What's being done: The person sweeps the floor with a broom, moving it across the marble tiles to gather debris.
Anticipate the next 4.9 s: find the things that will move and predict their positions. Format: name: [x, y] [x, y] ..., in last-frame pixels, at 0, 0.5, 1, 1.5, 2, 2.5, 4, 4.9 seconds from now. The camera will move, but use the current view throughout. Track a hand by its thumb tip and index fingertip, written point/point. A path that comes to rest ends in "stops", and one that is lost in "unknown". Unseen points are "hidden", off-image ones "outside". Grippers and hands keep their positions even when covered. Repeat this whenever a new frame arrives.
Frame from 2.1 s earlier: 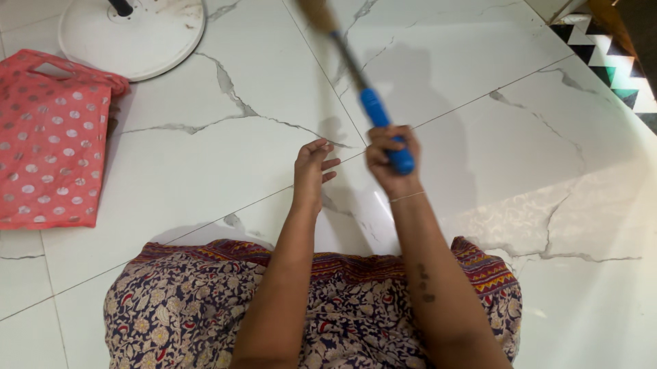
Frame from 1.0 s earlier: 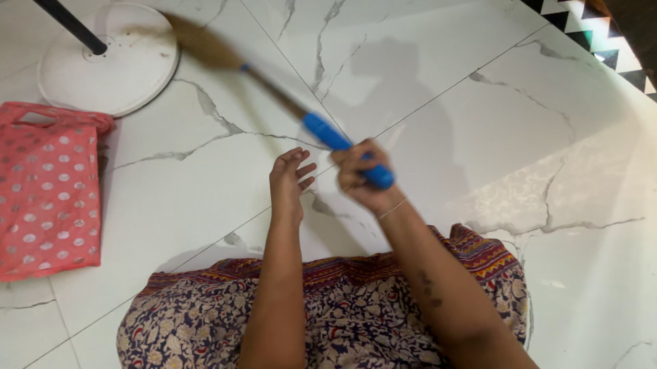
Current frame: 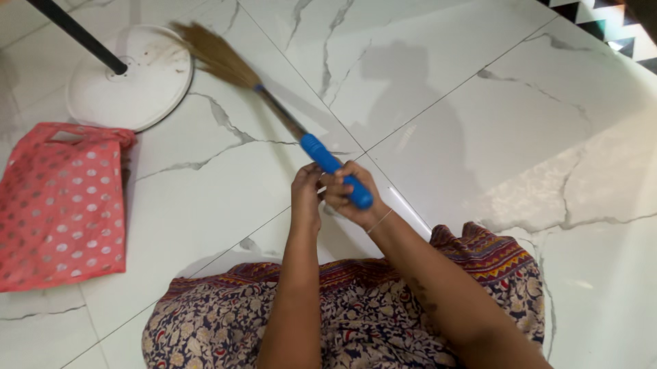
grass broom with blue handle: [275, 107] [490, 70] [297, 68] [271, 97] [478, 98] [204, 77] [352, 72] [265, 121]
left hand: [315, 165]/[322, 161] [328, 162]/[331, 159] [291, 153]/[319, 141] [325, 174]/[295, 153] [394, 200]/[395, 160] [251, 130]/[239, 121] [365, 158]/[354, 139] [340, 186]/[311, 176]
right hand: [340, 170]/[334, 168] [426, 128]/[434, 125] [317, 176]/[323, 142] [357, 139]/[367, 121] [417, 116]/[423, 94] [380, 130]/[379, 111] [350, 136]/[345, 147] [315, 182]/[309, 184]

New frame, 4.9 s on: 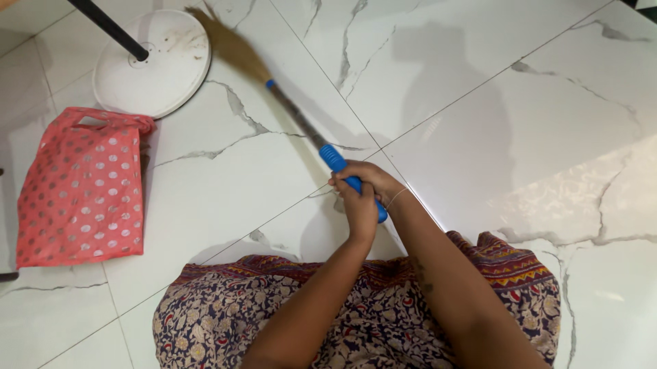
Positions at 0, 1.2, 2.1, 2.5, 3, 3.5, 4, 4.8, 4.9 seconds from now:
grass broom with blue handle: [294, 112] [318, 88] [272, 112] [390, 70] [336, 58] [343, 66] [408, 24] [458, 36] [501, 43]
left hand: [366, 180]/[337, 168] [369, 170]/[349, 153] [358, 184]/[330, 174] [386, 163]/[383, 144] [388, 167]/[357, 145] [390, 154]/[361, 134] [406, 152]/[388, 124] [398, 152]/[395, 137] [384, 152]/[384, 137]
right hand: [340, 175]/[334, 176] [346, 158]/[341, 149] [331, 181]/[329, 160] [375, 145]/[381, 135] [365, 144]/[361, 127] [379, 139]/[385, 128] [392, 127]/[395, 107] [443, 99]/[440, 97] [460, 95]/[461, 95]

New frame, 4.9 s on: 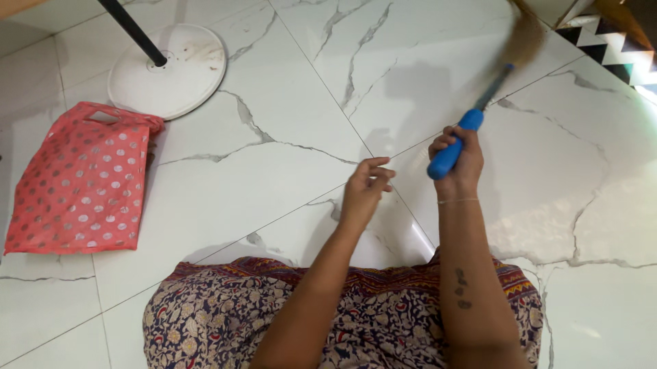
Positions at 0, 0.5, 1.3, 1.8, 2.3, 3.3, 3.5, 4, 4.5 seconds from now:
grass broom with blue handle: [496, 86] [331, 102] [456, 98] [329, 114] [300, 91] [320, 41] [284, 78] [531, 104] [278, 110]
left hand: [386, 174]/[387, 160] [327, 163]/[329, 152] [303, 159]/[306, 148] [300, 164]/[303, 154] [316, 138]/[314, 129] [307, 112]/[313, 109] [304, 112]/[307, 107] [303, 142]/[308, 135] [313, 135]/[331, 139]
right hand: [458, 128]/[458, 128] [393, 152]/[386, 155] [466, 161]/[463, 166] [411, 147]/[409, 154] [330, 149]/[330, 149] [340, 98]/[342, 105] [330, 93]/[337, 101] [455, 131]/[462, 132] [333, 147]/[335, 153]

